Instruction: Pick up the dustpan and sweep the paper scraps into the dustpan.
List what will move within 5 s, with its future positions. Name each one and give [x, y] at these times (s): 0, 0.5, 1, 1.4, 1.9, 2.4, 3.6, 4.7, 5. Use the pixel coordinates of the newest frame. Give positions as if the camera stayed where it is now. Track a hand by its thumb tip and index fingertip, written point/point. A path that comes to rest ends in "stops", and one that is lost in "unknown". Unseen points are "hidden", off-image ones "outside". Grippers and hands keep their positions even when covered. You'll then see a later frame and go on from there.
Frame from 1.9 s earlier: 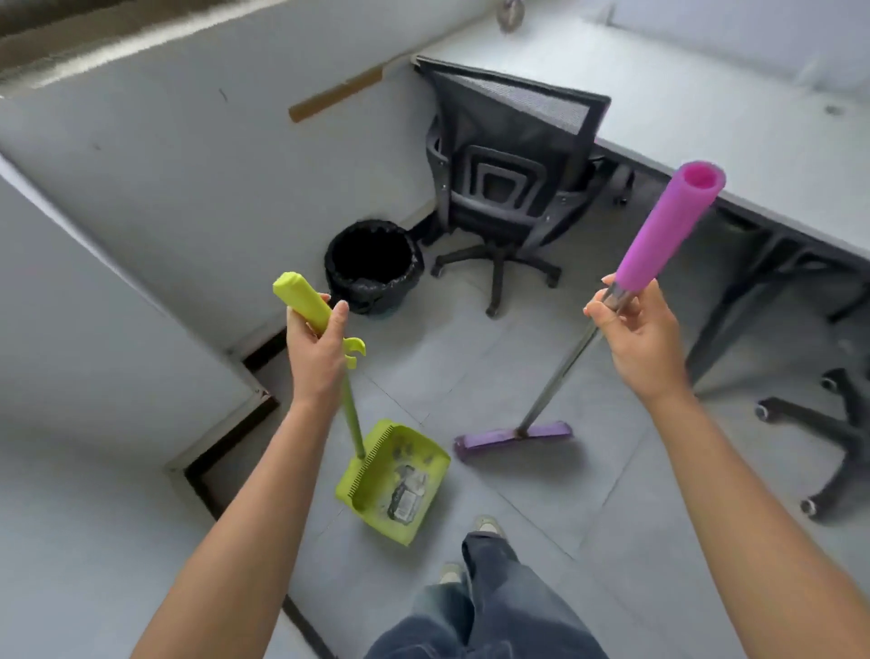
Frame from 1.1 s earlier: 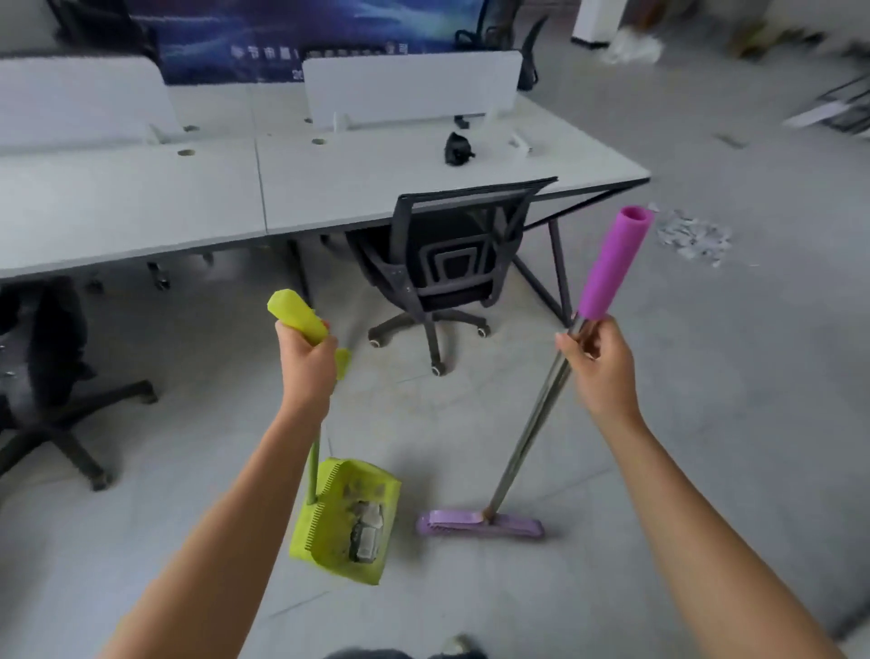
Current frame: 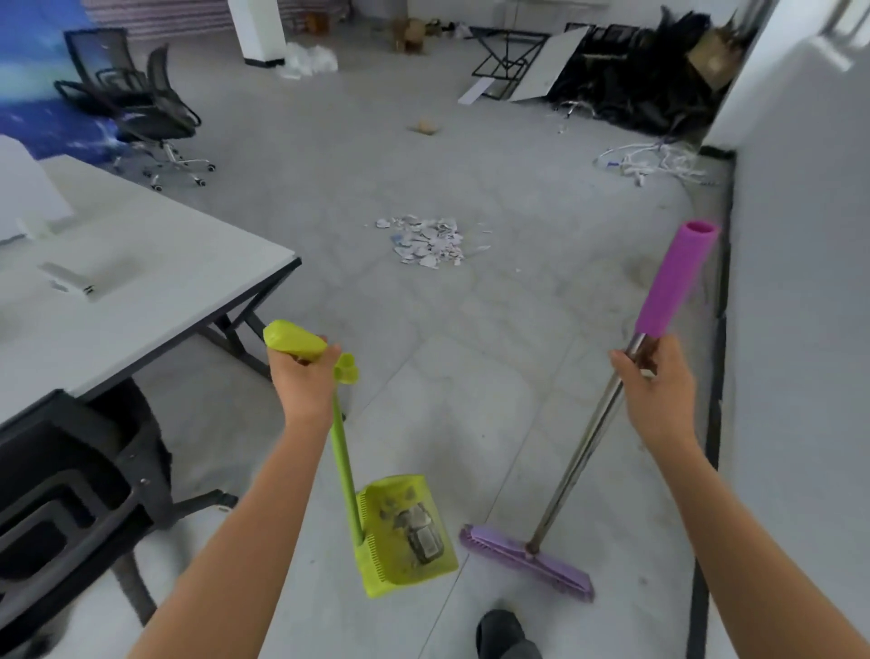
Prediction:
lime green long-handled dustpan: [398, 533] [443, 388] [442, 324] [447, 277] [443, 248] stops
purple broom with metal shaft: [606, 405] [605, 244] [566, 164] [554, 132] [521, 98] [490, 76] [450, 76] [425, 124] [438, 123]
left hand: [335, 349]/[317, 343] [395, 221]/[385, 214] [415, 167]/[411, 160] [430, 139]/[429, 133] [428, 127]/[427, 121] [420, 136]/[420, 128] [447, 107]/[452, 113] [430, 132]/[431, 127] [446, 131]/[446, 127]
right hand: [613, 350]/[631, 353] [605, 209]/[618, 209] [570, 141]/[578, 139] [552, 114]/[559, 114] [518, 86]/[524, 83] [486, 65]/[492, 62] [450, 52]/[455, 44] [437, 125]/[431, 122] [454, 123]/[447, 120]

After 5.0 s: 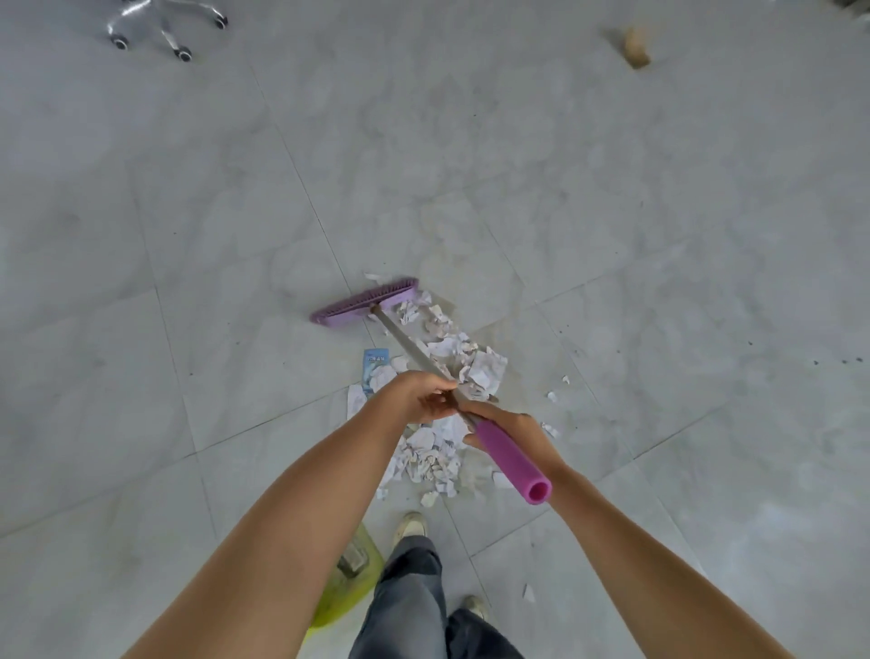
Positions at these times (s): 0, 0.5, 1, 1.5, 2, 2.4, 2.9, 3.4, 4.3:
lime green long-handled dustpan: [351, 577] [351, 577] [351, 577] [351, 577] [288, 611] [293, 602] [294, 609] [282, 599] [284, 598]
purple broom with metal shaft: [432, 371] [546, 590] [570, 658] [457, 594] outside [416, 657] outside outside outside
pile of white paper scraps: [435, 419] [425, 425] [442, 440] [429, 435] [417, 469] [430, 457] [420, 466] [404, 475] [406, 484]
left hand: [458, 389]/[457, 393] [572, 592]/[570, 605] [410, 623]/[384, 592] outside outside outside outside outside outside
right hand: [463, 439]/[457, 394] outside/[596, 636] outside outside/[501, 655] outside outside outside outside outside

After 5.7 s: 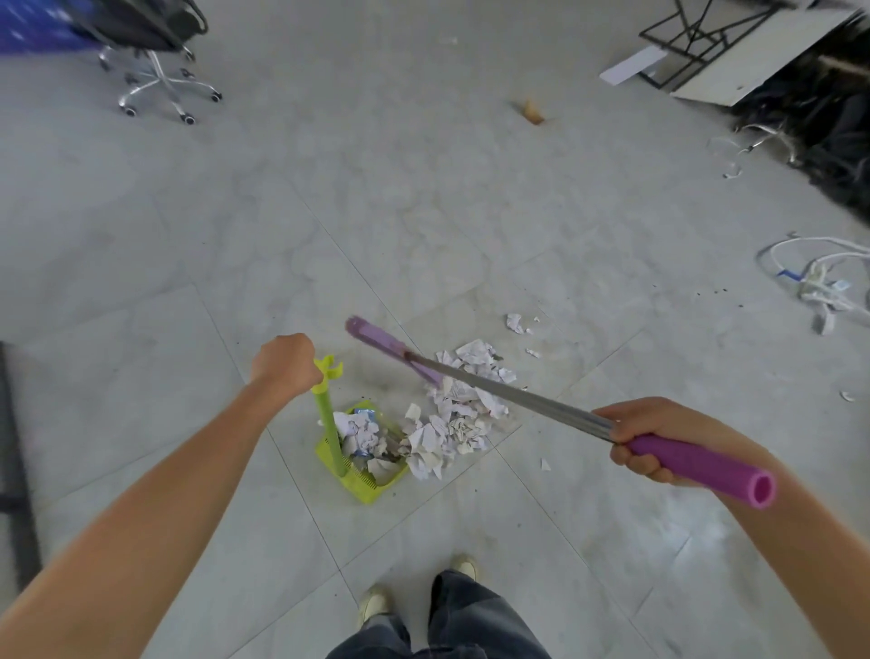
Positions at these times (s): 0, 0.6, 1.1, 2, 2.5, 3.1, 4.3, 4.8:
lime green long-handled dustpan: [356, 455] [392, 410] [388, 428] [387, 429] [421, 387] [395, 394] [344, 422] [300, 441]
purple broom with metal shaft: [551, 408] [531, 387] [516, 453] [570, 385] [594, 313] [557, 416] [515, 482] [536, 500]
pile of white paper scraps: [438, 421] [457, 388] [460, 415] [454, 428] [467, 395] [440, 407] [403, 431] [384, 447]
left hand: [305, 377]/[303, 376] [332, 333]/[330, 328] [332, 334]/[330, 326] [330, 343]/[331, 338] [329, 336]/[326, 333] [320, 331]/[318, 333] [294, 338]/[294, 339] [215, 345]/[215, 346]
right hand: [607, 441]/[583, 434] [553, 425]/[552, 421] [554, 489]/[550, 484] [598, 415]/[587, 409] [611, 343]/[611, 337] [571, 477]/[567, 468] [566, 549]/[550, 510] [573, 578]/[566, 538]

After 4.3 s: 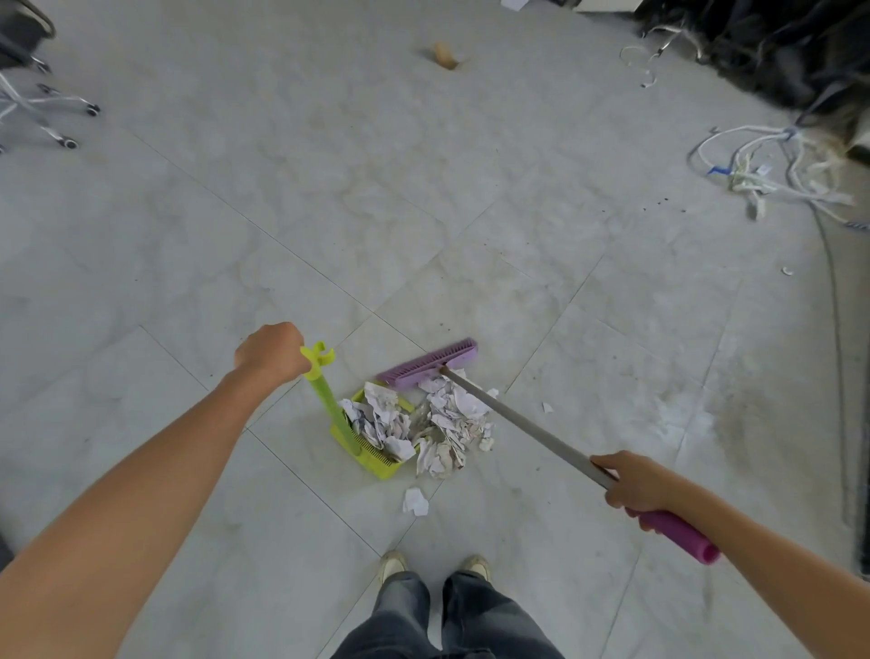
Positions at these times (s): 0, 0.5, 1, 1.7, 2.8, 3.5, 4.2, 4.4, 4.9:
lime green long-handled dustpan: [370, 435] [329, 466] [323, 463] [326, 472] [369, 505] [340, 592] outside outside outside
purple broom with metal shaft: [551, 443] [577, 455] [472, 466] [434, 452] [482, 302] [527, 377] [394, 503] [355, 534] [365, 528]
pile of white paper scraps: [428, 425] [416, 447] [382, 455] [375, 489] [429, 509] [394, 560] outside outside outside
left hand: [291, 365]/[293, 367] [210, 397]/[210, 397] [228, 381]/[233, 374] [242, 398]/[247, 386] [250, 458]/[249, 457] [159, 603]/[160, 561] outside/[179, 652] outside/[182, 637] outside/[225, 642]
right hand: [617, 492]/[589, 459] [632, 517]/[613, 481] [500, 520]/[499, 512] [486, 473]/[497, 483] [493, 259]/[494, 260] [526, 343]/[519, 343] [345, 427]/[374, 433] [319, 449]/[340, 466] [314, 457]/[348, 483]

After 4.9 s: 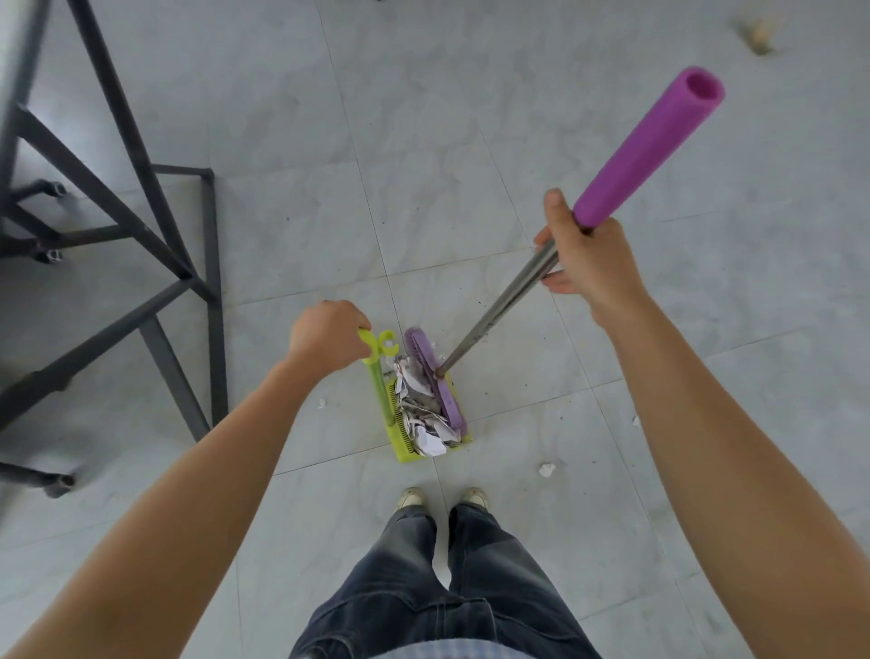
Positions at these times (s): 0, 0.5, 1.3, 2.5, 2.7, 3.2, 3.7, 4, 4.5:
lime green long-handled dustpan: [411, 419] [432, 441] [502, 541] [416, 593] [419, 592] [456, 580] [475, 545] [440, 577] outside
purple broom with metal shaft: [530, 274] [547, 289] [573, 378] [416, 406] [480, 388] [636, 340] [625, 320] [585, 404] outside
pile of white paper scraps: [423, 408] [446, 426] [501, 518] [416, 564] [418, 562] [460, 550] [479, 517] [449, 550] outside
left hand: [363, 345]/[369, 327] [375, 363]/[373, 366] [393, 539]/[392, 553] [287, 643]/[274, 636] [284, 643]/[269, 634] [324, 587]/[317, 598] [343, 566]/[335, 562] [295, 580]/[286, 573] outside
right hand: [543, 187]/[534, 242] [547, 200]/[541, 258] [566, 336]/[572, 346] [445, 382]/[439, 398] [518, 363]/[511, 377] [669, 321]/[686, 327] [640, 319]/[649, 312] [597, 406]/[605, 411] outside

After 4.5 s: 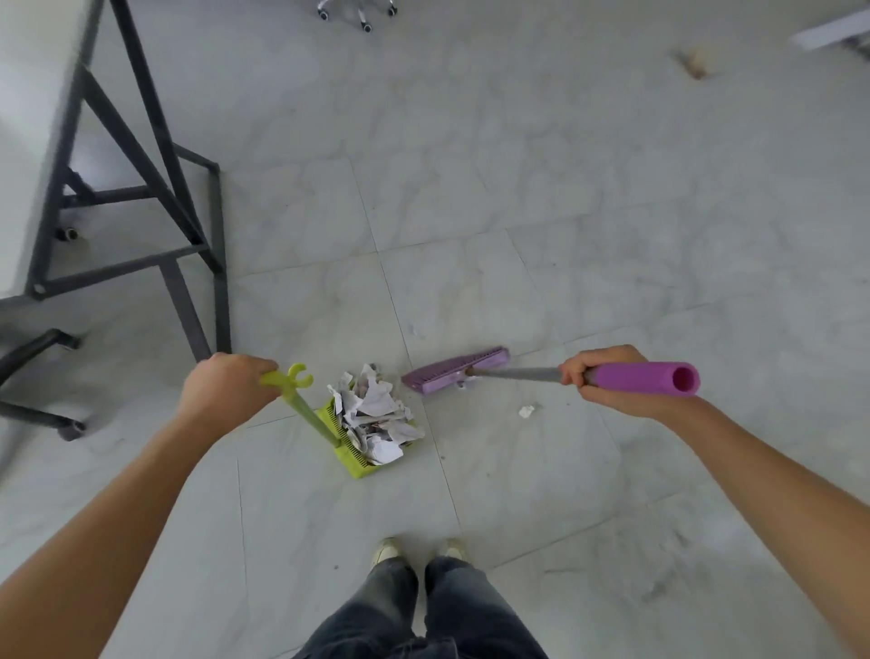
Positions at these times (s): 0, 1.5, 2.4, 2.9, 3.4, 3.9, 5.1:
lime green long-handled dustpan: [356, 435] [398, 462] [324, 535] [313, 539] [336, 533] [352, 516] [287, 519]
purple broom with metal shaft: [544, 375] [645, 371] [435, 299] [406, 367] [506, 371] [514, 317] [536, 434]
pile of white paper scraps: [372, 416] [413, 444] [333, 508] [321, 511] [345, 506] [362, 492] [303, 501]
left hand: [271, 376]/[265, 391] [284, 423]/[276, 413] [184, 518]/[178, 507] [167, 545]/[164, 541] [183, 526]/[181, 518] [205, 503]/[199, 495] [204, 420]/[205, 415]
right hand: [575, 389]/[574, 391] [656, 336]/[658, 340] [447, 281]/[448, 276] [441, 369]/[425, 368] [540, 371]/[522, 379] [537, 318]/[523, 313] [566, 427]/[555, 428]

